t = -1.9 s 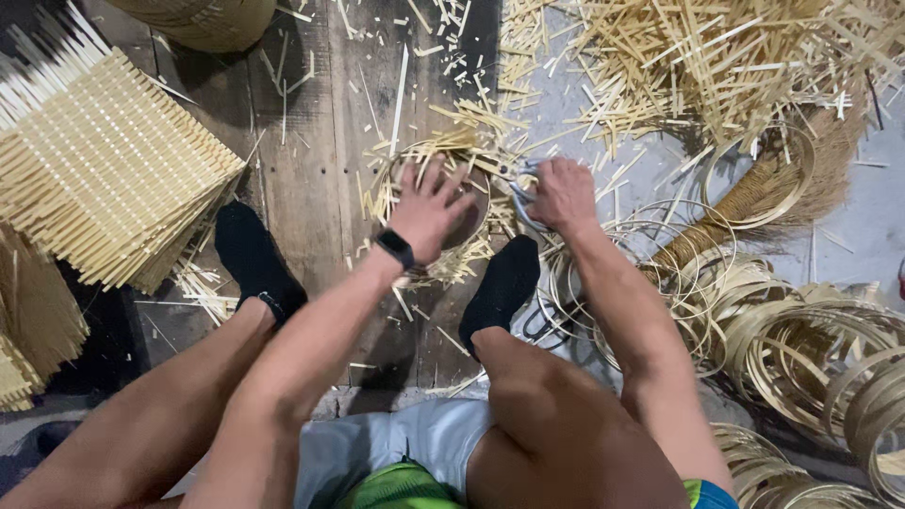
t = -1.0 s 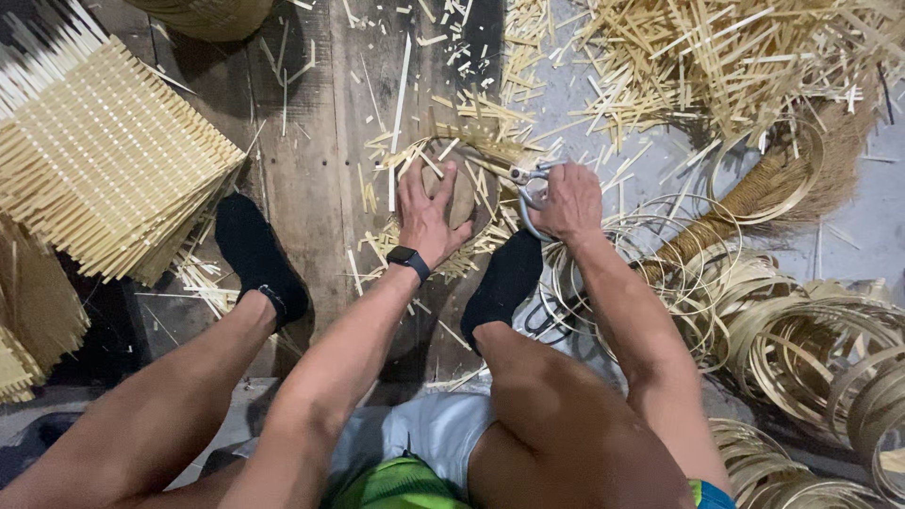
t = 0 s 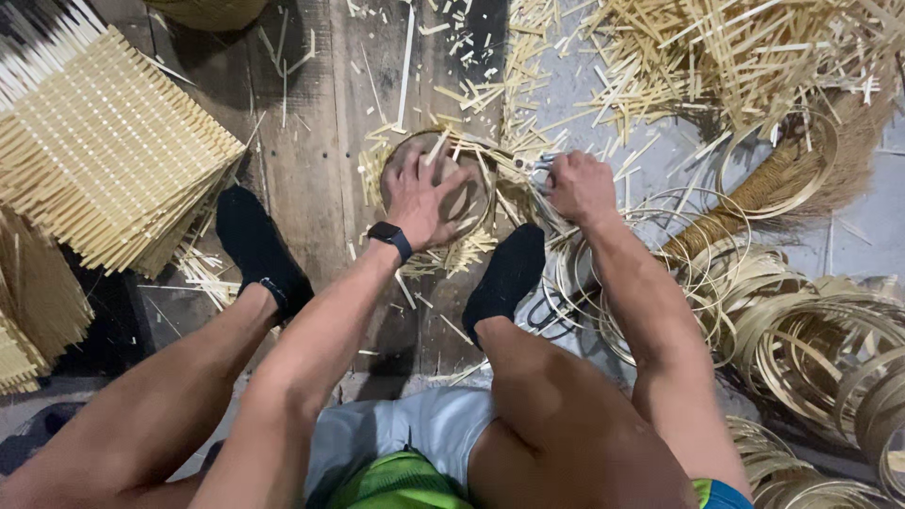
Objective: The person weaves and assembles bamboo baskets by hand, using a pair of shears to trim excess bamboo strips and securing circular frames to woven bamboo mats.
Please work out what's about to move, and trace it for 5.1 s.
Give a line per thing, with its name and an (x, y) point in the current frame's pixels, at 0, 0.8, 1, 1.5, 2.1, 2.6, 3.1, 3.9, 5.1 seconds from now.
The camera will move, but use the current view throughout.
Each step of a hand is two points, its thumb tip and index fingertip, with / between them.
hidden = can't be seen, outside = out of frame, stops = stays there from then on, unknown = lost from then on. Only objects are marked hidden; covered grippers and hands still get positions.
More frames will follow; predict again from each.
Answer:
metal shears: (529, 168) (522, 168) (525, 163) (517, 166) (514, 166) (597, 142) (582, 127) stops
round wooden mold: (441, 184) (437, 187) (440, 183) (445, 187) (444, 192) (445, 195) (460, 195) (463, 189) (453, 138)
shallow round bamboo basket: (438, 187) (437, 190) (440, 186) (445, 189) (443, 194) (445, 196) (458, 194) (462, 189) (459, 137)
left hand: (451, 235)/(471, 172) (469, 227)/(473, 162) (470, 220)/(467, 154) (471, 235)/(484, 167) (439, 249)/(489, 197) (403, 153)/(386, 147) (435, 162)/(427, 143) (432, 132)/(423, 126) (439, 188)/(425, 175)
right hand: (544, 181)/(560, 171) (543, 189)/(563, 171) (539, 185)/(565, 166) (538, 191)/(565, 166) (534, 188)/(556, 167) (589, 176)/(622, 155) (542, 157)/(547, 137) (503, 176)/(508, 177) (492, 178)/(490, 176)

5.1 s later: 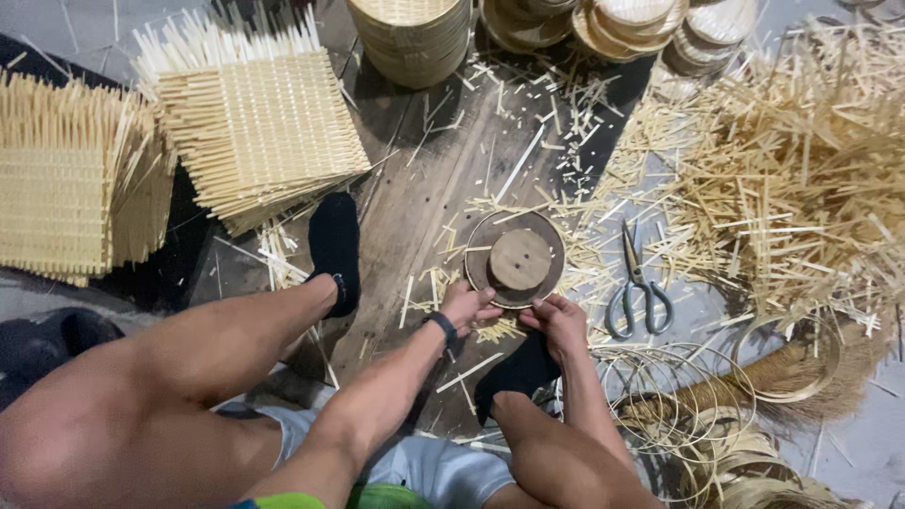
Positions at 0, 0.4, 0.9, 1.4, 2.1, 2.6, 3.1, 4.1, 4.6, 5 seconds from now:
round wooden mold: (516, 257) (544, 277) (556, 305) (537, 323) (539, 314) (532, 300) (537, 270) (513, 233) (513, 233) hidden
shallow round bamboo basket: (515, 259) (542, 265) (488, 243) (483, 229) (401, 8) outside outside stops
woven bamboo mat: (269, 124) (269, 124) (269, 124) (269, 124) (269, 124) (269, 124) (277, 121) (277, 110) (429, 134) (526, 259)
left hand: (489, 291)/(478, 277) (538, 292)/(538, 256) (478, 195)/(475, 198) (490, 287)/(502, 264) (399, 35)/(414, 26) (410, 53)/(423, 19) (321, 178)/(311, 164) (300, 165)/(296, 151) (389, 164)/(392, 161) (479, 321)/(505, 298)
right hand: (538, 299)/(535, 298) (537, 288)/(544, 275) (574, 325)/(564, 301) (552, 346)/(546, 319) (557, 334)/(548, 311) (551, 314)/(544, 291) (579, 297)/(559, 292) (544, 299)/(532, 291) (549, 297)/(536, 290) (555, 288)/(552, 282)

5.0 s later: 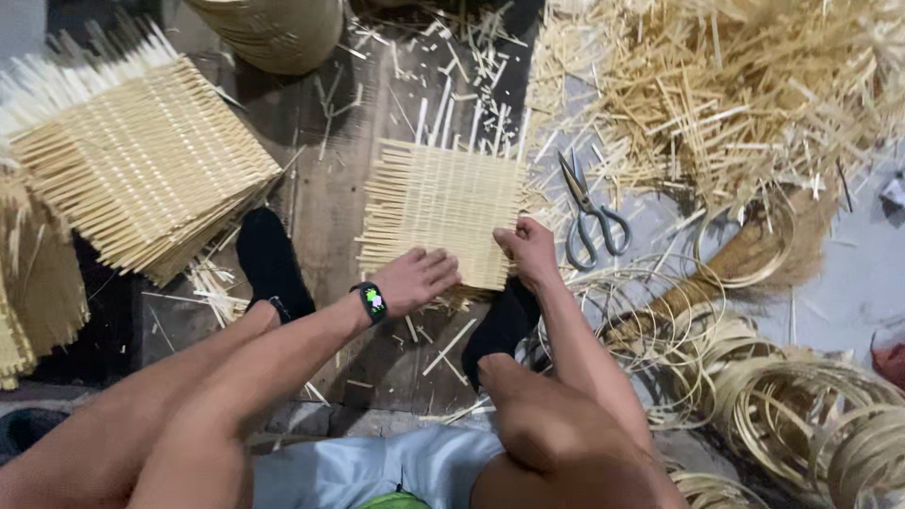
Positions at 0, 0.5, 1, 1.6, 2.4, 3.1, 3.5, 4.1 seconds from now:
bamboo hoop: (745, 235) (745, 235) (745, 235) (791, 236) (627, 333) (508, 372) (490, 316) (468, 262)
left hand: (432, 287)/(450, 257) (398, 215)/(390, 203) (406, 212)/(375, 184) (338, 186)/(277, 152) (571, 290)/(581, 257) (462, 209)/(446, 280) (438, 198)/(432, 254) (403, 170)/(388, 205)
right hand: (501, 229)/(498, 224) (493, 223)/(502, 217) (643, 213)/(648, 209) (753, 256)/(746, 256) (680, 326)/(660, 313) (469, 290)/(476, 277) (499, 242)/(508, 226) (565, 207)/(522, 228)

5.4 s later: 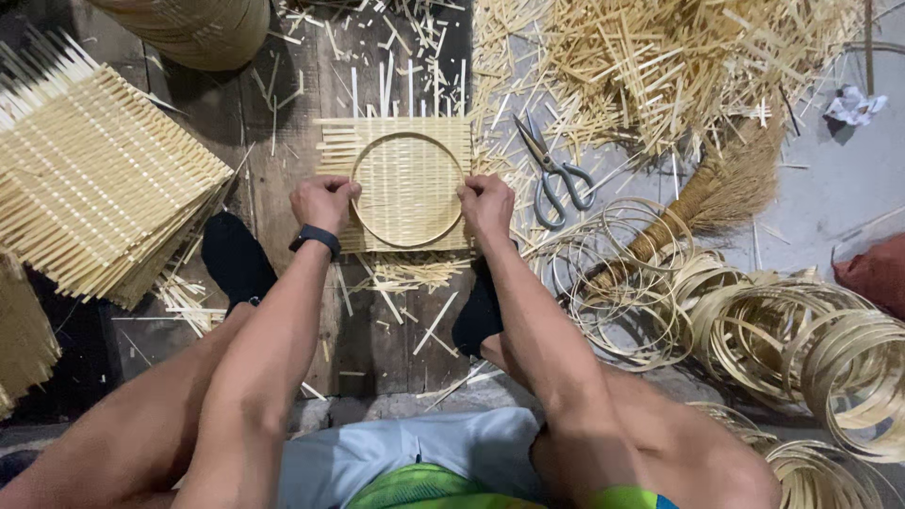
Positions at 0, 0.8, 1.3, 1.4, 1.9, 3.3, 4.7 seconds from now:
woven bamboo mat: (404, 184) (404, 184) (404, 184) (404, 184) (404, 184) (420, 166) (415, 195)
bamboo hoop: (409, 189) (407, 189) (413, 190) (417, 191) (416, 194) (426, 183) (413, 205)
left hand: (353, 185)/(345, 182) (353, 186)/(344, 183) (361, 193)/(353, 184) (363, 192)/(353, 188) (361, 193)/(352, 189) (413, 148)/(413, 133) (405, 141)/(401, 148)
right hand: (463, 188)/(469, 181) (462, 187)/(469, 180) (467, 182)/(472, 181) (467, 180)/(473, 179) (468, 182)/(473, 175) (388, 249)/(397, 191) (436, 143)/(436, 166)

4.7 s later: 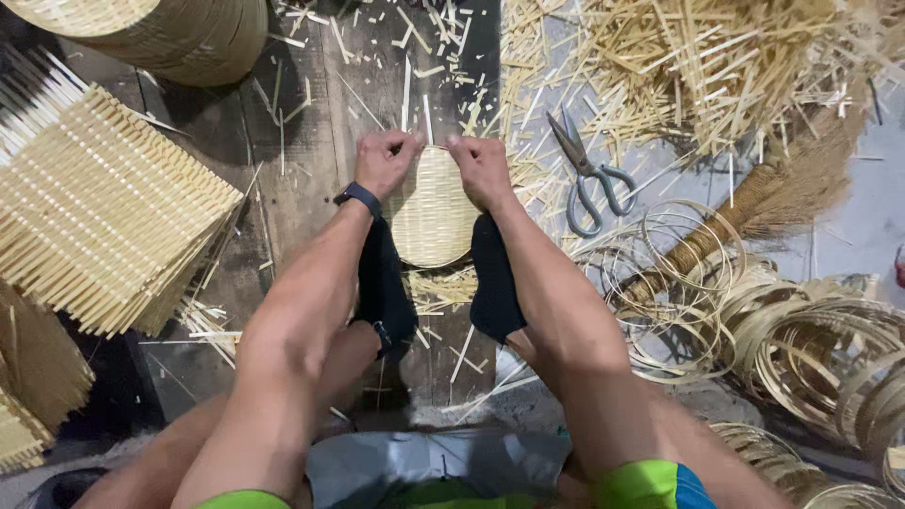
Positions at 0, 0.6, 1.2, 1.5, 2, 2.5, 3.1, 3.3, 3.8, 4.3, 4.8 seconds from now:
metal shears: (587, 168) (587, 168) (576, 187) (558, 222) (528, 221) (516, 198) (528, 192) (519, 193) (524, 195) (527, 193) (532, 194)
round wooden mold: hidden (443, 164) (437, 198) (430, 215) (442, 217) (449, 213) (459, 218) (457, 222) (452, 216) stops
woven bamboo mat: (431, 205) (459, 181) (431, 202) (431, 214) (444, 217) (445, 212) stops
left hand: (420, 137)/(416, 141) (435, 230)/(454, 227) (464, 217)/(440, 167) (462, 244)/(465, 192) (459, 213)/(422, 113) (476, 223)/(409, 161) (456, 259)/(467, 184) (451, 251)/(474, 188) (475, 245)/(464, 188) (478, 246)/(457, 184) (467, 262)/(478, 193)
right hand: (455, 136)/(455, 160) (653, 198)/(664, 188) (572, 222)/(584, 203) (546, 234)/(570, 233) (538, 241)/(555, 215) (544, 215)/(550, 200) (536, 214)/(565, 189) (534, 214)/(556, 189) (537, 215)/(559, 193) (545, 211)/(557, 188) (547, 210)/(567, 198)

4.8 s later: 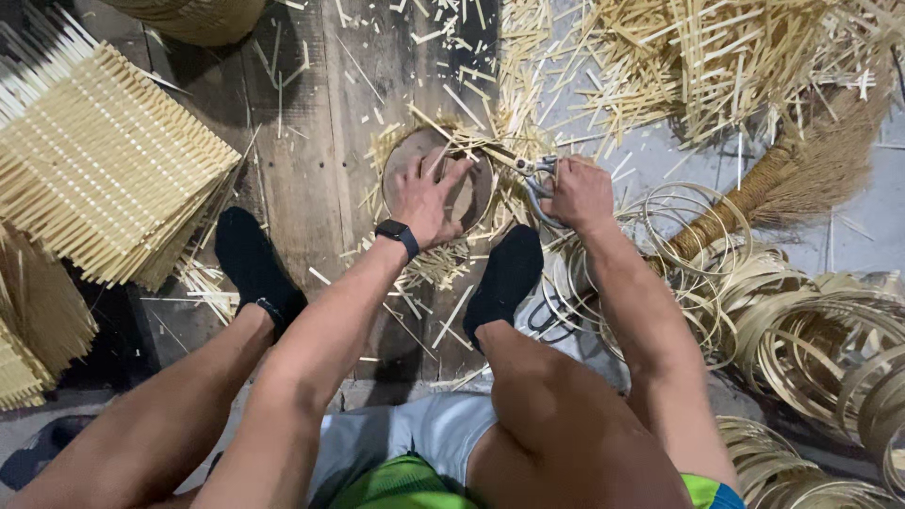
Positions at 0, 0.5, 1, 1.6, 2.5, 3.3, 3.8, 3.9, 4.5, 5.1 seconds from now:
metal shears: (520, 165) (520, 164) (516, 161) (513, 152) (623, 116) stops
round wooden mold: (438, 181) (441, 185) (441, 180) (442, 186) (454, 199) (451, 187) (455, 160) (454, 162) (508, 157) (511, 158)
woven bamboo mat: (437, 181) (441, 185) (441, 180) (442, 186) (454, 195) (451, 185) (455, 160) (454, 162) (499, 135) (418, 109)
bamboo hoop: hidden hidden hidden hidden (454, 195) (451, 185) (455, 160) (454, 162) (499, 135) (418, 109)
left hand: (454, 233)/(468, 163) (468, 228)/(463, 155) (468, 217)/(465, 154) (455, 229)/(476, 177) (463, 130)/(450, 133) (402, 178)/(397, 176) (421, 196)/(430, 194) (429, 200)/(436, 199) (500, 161)/(489, 123) (369, 64)/(383, 79)
right hand: (540, 186)/(562, 175) (536, 189)/(559, 165) (530, 188)/(556, 160) (535, 181)/(550, 155) (498, 177)/(503, 173) (502, 193)/(504, 191) (493, 198)/(493, 203) (489, 200)/(486, 202) (494, 163)/(505, 153) (532, 173)/(523, 153)

